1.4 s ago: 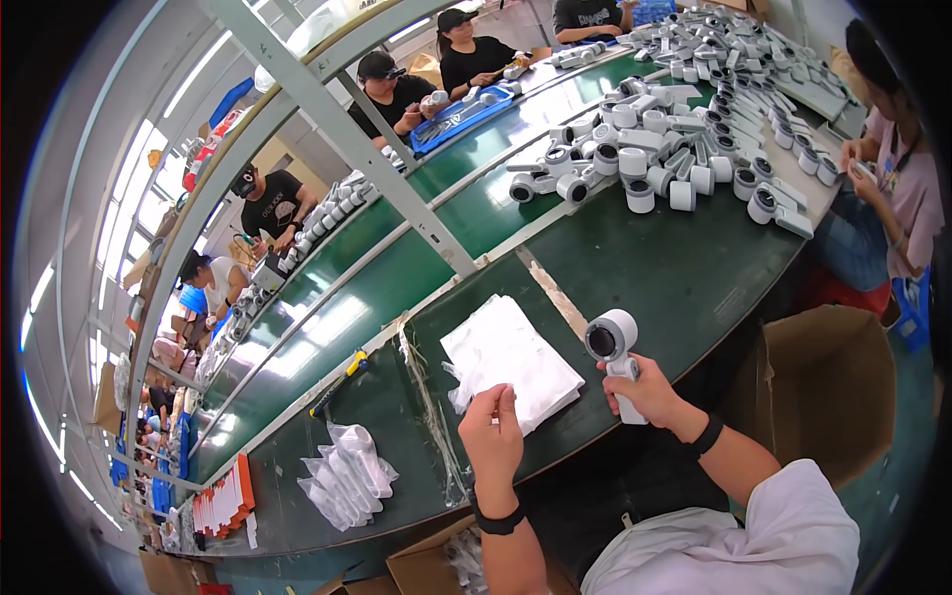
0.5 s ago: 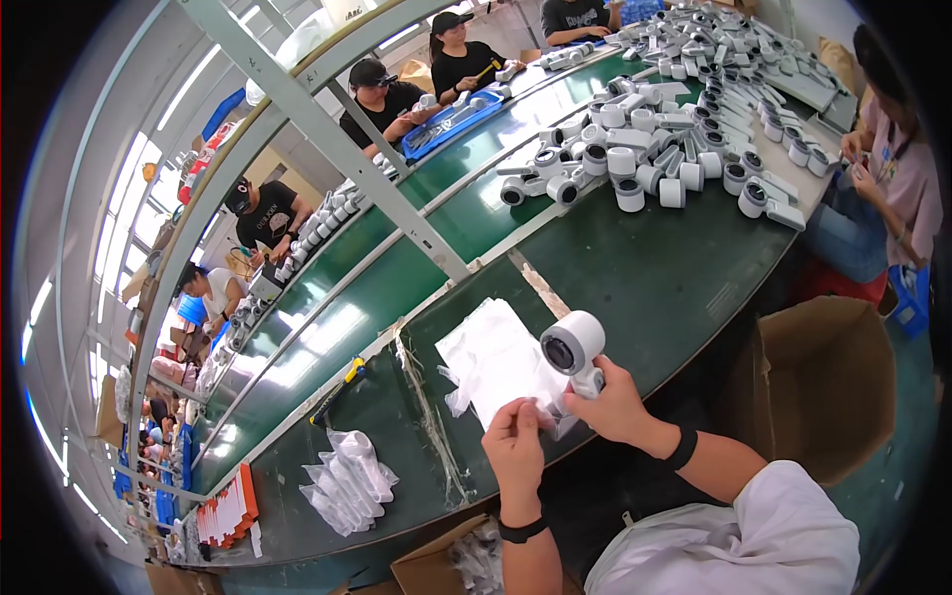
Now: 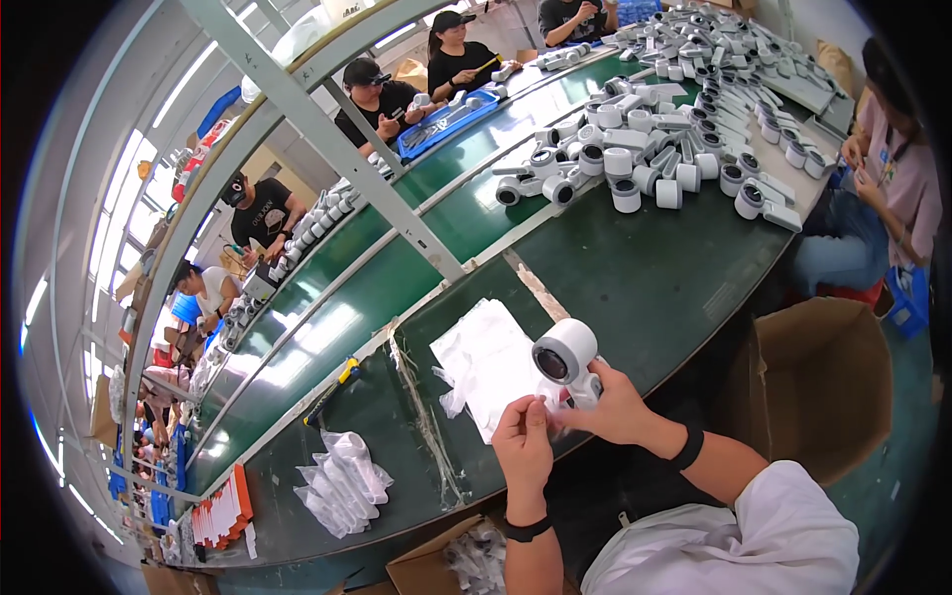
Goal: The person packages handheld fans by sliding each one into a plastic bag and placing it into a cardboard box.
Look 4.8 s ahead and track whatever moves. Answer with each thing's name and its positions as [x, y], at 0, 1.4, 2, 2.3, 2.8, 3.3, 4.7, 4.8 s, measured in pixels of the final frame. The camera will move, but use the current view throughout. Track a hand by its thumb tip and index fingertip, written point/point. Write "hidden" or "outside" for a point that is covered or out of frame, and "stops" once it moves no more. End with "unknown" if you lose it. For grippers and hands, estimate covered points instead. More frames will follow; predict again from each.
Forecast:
white handheld fan: [574, 369] [593, 427] [588, 415] [580, 407] [577, 400] [568, 410] [552, 399] [539, 403]
clear plastic bag: [515, 379] [520, 374] [517, 374] [515, 370] [509, 350] [502, 381] [546, 383] [532, 388]
left hand: [535, 402]/[540, 399] [532, 396]/[537, 395] [546, 409]/[542, 405] [558, 413]/[554, 406] [555, 419]/[548, 413] [528, 415]/[528, 414] [566, 432]/[546, 404] [562, 436]/[550, 407]
right hand: [559, 412]/[566, 380] [610, 451]/[596, 374] [585, 435]/[579, 374] [578, 427]/[578, 365] [574, 420]/[568, 374] [574, 430]/[574, 352] [561, 410]/[559, 388] [556, 419]/[551, 393]

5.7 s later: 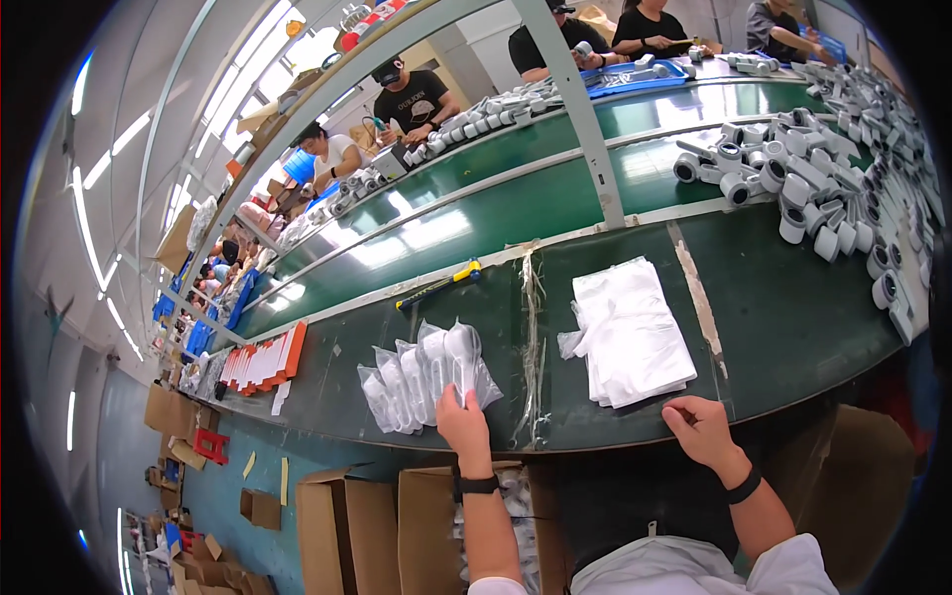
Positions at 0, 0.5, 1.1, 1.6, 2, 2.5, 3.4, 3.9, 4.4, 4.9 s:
white handheld fan: [463, 361] [464, 360] [463, 360] [462, 354] [464, 355] [465, 361] [413, 476] hidden hidden hidden
clear plastic bag: [466, 364] [468, 364] [465, 364] [466, 361] [466, 360] [467, 366] [417, 475] hidden hidden hidden
bunch of bagged white fans: [408, 382] [414, 378] [416, 375] [419, 375] [420, 374] [422, 379] [383, 491] [464, 555] [484, 561] hidden
left hand: [472, 391]/[448, 387] [472, 389]/[426, 372] [456, 394]/[424, 379] [456, 393]/[423, 385] [459, 389]/[424, 382] [455, 391]/[427, 387] [419, 509]/[392, 514] [481, 551]/[470, 568] [497, 558]/[505, 574] [428, 511]/[425, 509]
right hand: [666, 413]/[668, 409] [668, 415]/[669, 411] [670, 417]/[672, 413] [676, 416]/[677, 412] [675, 412]/[676, 410] [676, 410]/[677, 407] [681, 411]/[682, 409] [597, 446]/[595, 434] [598, 464]/[614, 443] [577, 457]/[588, 449]

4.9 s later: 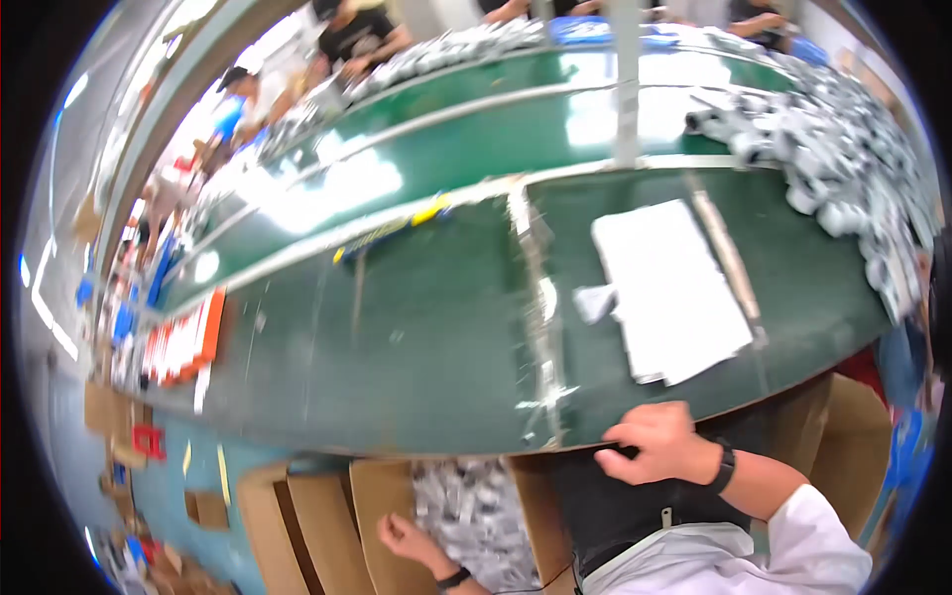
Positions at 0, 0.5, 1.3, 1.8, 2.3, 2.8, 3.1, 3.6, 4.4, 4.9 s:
white handheld fan: hidden [911, 280] [867, 284] [867, 283] [823, 350] [814, 353] [818, 336] [814, 332] [799, 423] [758, 381]
clear plastic bag: hidden hidden hidden [693, 281] [669, 288] [672, 292] [700, 308] [703, 326] [708, 322] [703, 314]
left hand: [391, 519]/[387, 516] [529, 385]/[522, 375] [520, 385]/[506, 380] [692, 369]/[702, 348] [665, 356]/[658, 351] [669, 331]/[659, 325] [707, 370]/[700, 353] [684, 357]/[681, 341] [723, 348]/[723, 344] [738, 376]/[742, 360]
right hand: [603, 451]/[616, 440] [785, 319]/[782, 307] [868, 311]/[872, 294] [833, 327]/[835, 291] [759, 397]/[753, 368] [743, 405]/[746, 365] [735, 386]/[751, 348] [742, 371]/[758, 347] [775, 448]/[780, 351] [749, 412]/[736, 359]

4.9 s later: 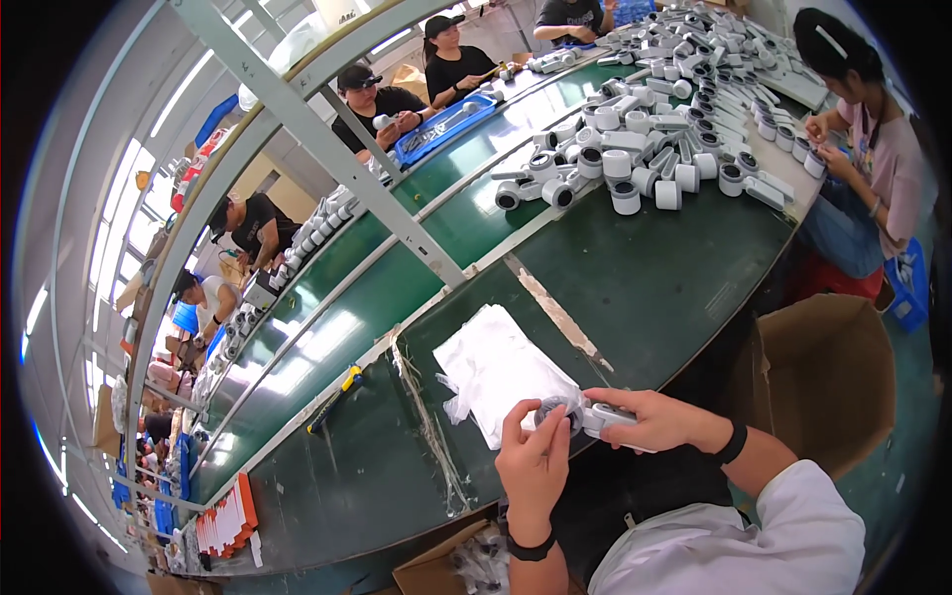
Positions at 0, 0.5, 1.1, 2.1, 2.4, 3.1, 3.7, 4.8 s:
white handheld fan: [585, 416] [577, 391] [494, 441] [369, 471] stops
clear plastic bag: [521, 387] [580, 394] [491, 441] [369, 471] stops
white handheld fan: [747, 184] [747, 184] [747, 184] [741, 191] [729, 200] [603, 371] [589, 365] [659, 308]
left hand: [562, 421]/[559, 409] [616, 462]/[614, 457] [525, 473]/[511, 449] [453, 452]/[431, 442] [534, 416]/[524, 404] [515, 444]/[508, 423] [508, 434]/[501, 427] [488, 440]/[477, 437]
right hand: [605, 436]/[588, 395] [593, 395]/[583, 385] [550, 436]/[547, 424] [757, 215]/[760, 189] [739, 225]/[744, 209] [619, 405]/[609, 382] [593, 399]/[589, 389] [658, 343]/[676, 309]

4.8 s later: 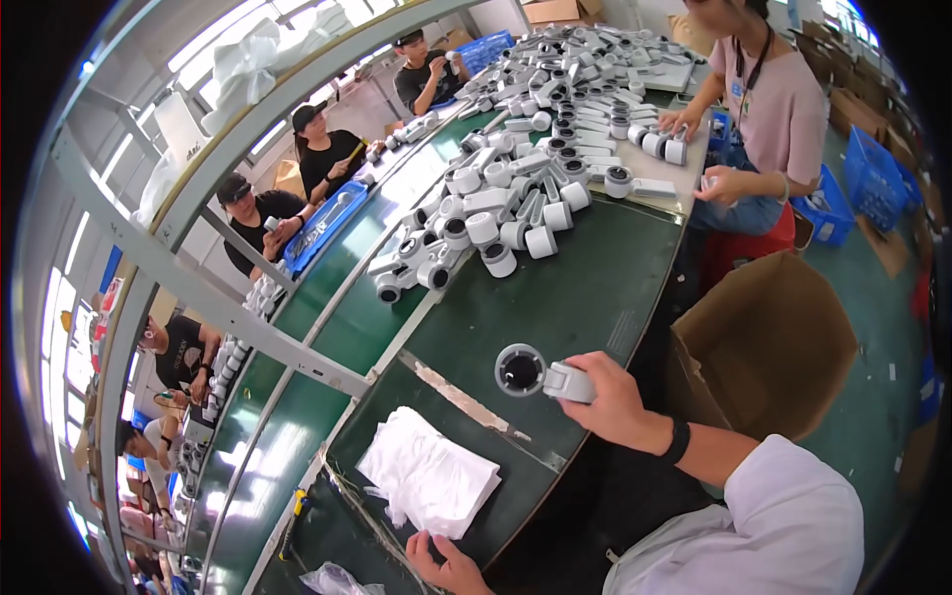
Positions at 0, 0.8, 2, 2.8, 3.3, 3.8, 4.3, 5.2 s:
white handheld fan: [544, 378] [609, 267] [536, 301] [515, 440] [485, 477] [461, 497] [454, 467] [492, 565]
clear plastic bag: hidden hidden hidden [426, 467] [424, 473] [424, 477] [445, 492] [437, 485]
left hand: [437, 535]/[426, 534] [441, 533]/[428, 529] [442, 539]/[430, 536] [467, 499]/[456, 492] [446, 489]/[441, 487] [432, 498]/[431, 492] [441, 507]/[441, 502] [458, 489]/[458, 487]
right hand: [562, 401]/[569, 364] [626, 291]/[631, 261] [565, 291]/[550, 273] [554, 448]/[543, 424] [527, 479]/[520, 464] [505, 497]/[501, 476] [487, 481]/[488, 458] [561, 541]/[504, 492]

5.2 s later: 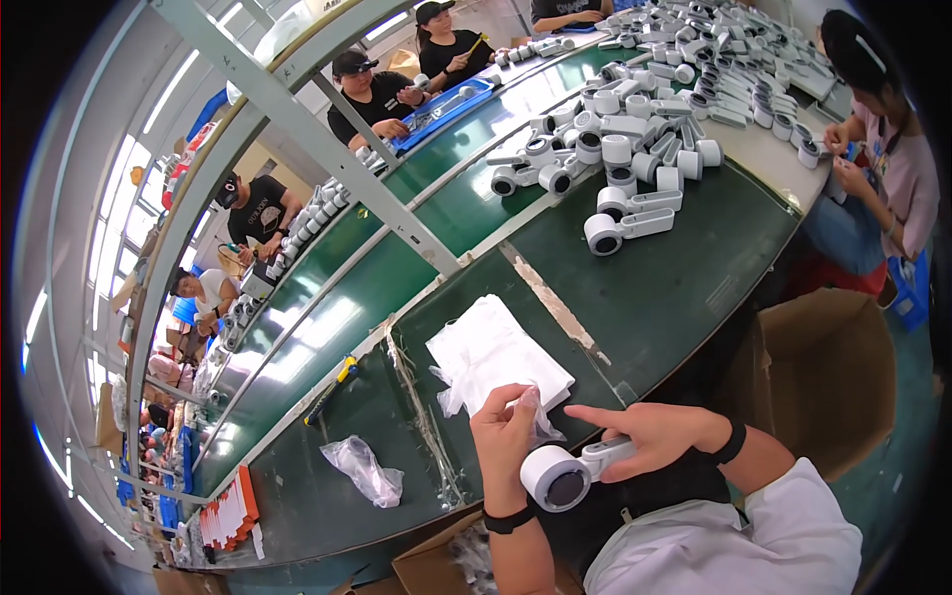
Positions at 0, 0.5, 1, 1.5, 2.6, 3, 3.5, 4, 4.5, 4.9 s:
white handheld fan: [580, 469] [541, 387] [584, 369] [576, 431] [553, 417] [546, 413] [537, 407] [536, 400] [531, 405] [549, 388]
clear plastic bag: [509, 379] [505, 378] [517, 388] [511, 379] [488, 432] [501, 416] [490, 406] [498, 390] [510, 391] [544, 391]
left hand: [528, 390]/[528, 388] [527, 393]/[528, 393] [528, 391]/[527, 395] [521, 393]/[522, 395] [539, 437]/[533, 435] [544, 443]/[537, 441] [543, 446]/[537, 444] [517, 436]/[512, 438] [565, 439]/[557, 436] [570, 452]/[566, 442]
right hand: [609, 476]/[573, 407] [538, 438]/[549, 381] [587, 404]/[591, 365] [601, 440]/[569, 383] [565, 440]/[567, 380] [556, 431]/[552, 376] [545, 427]/[533, 376] [546, 407]/[532, 392] [552, 422]/[545, 366] [559, 391]/[548, 378]

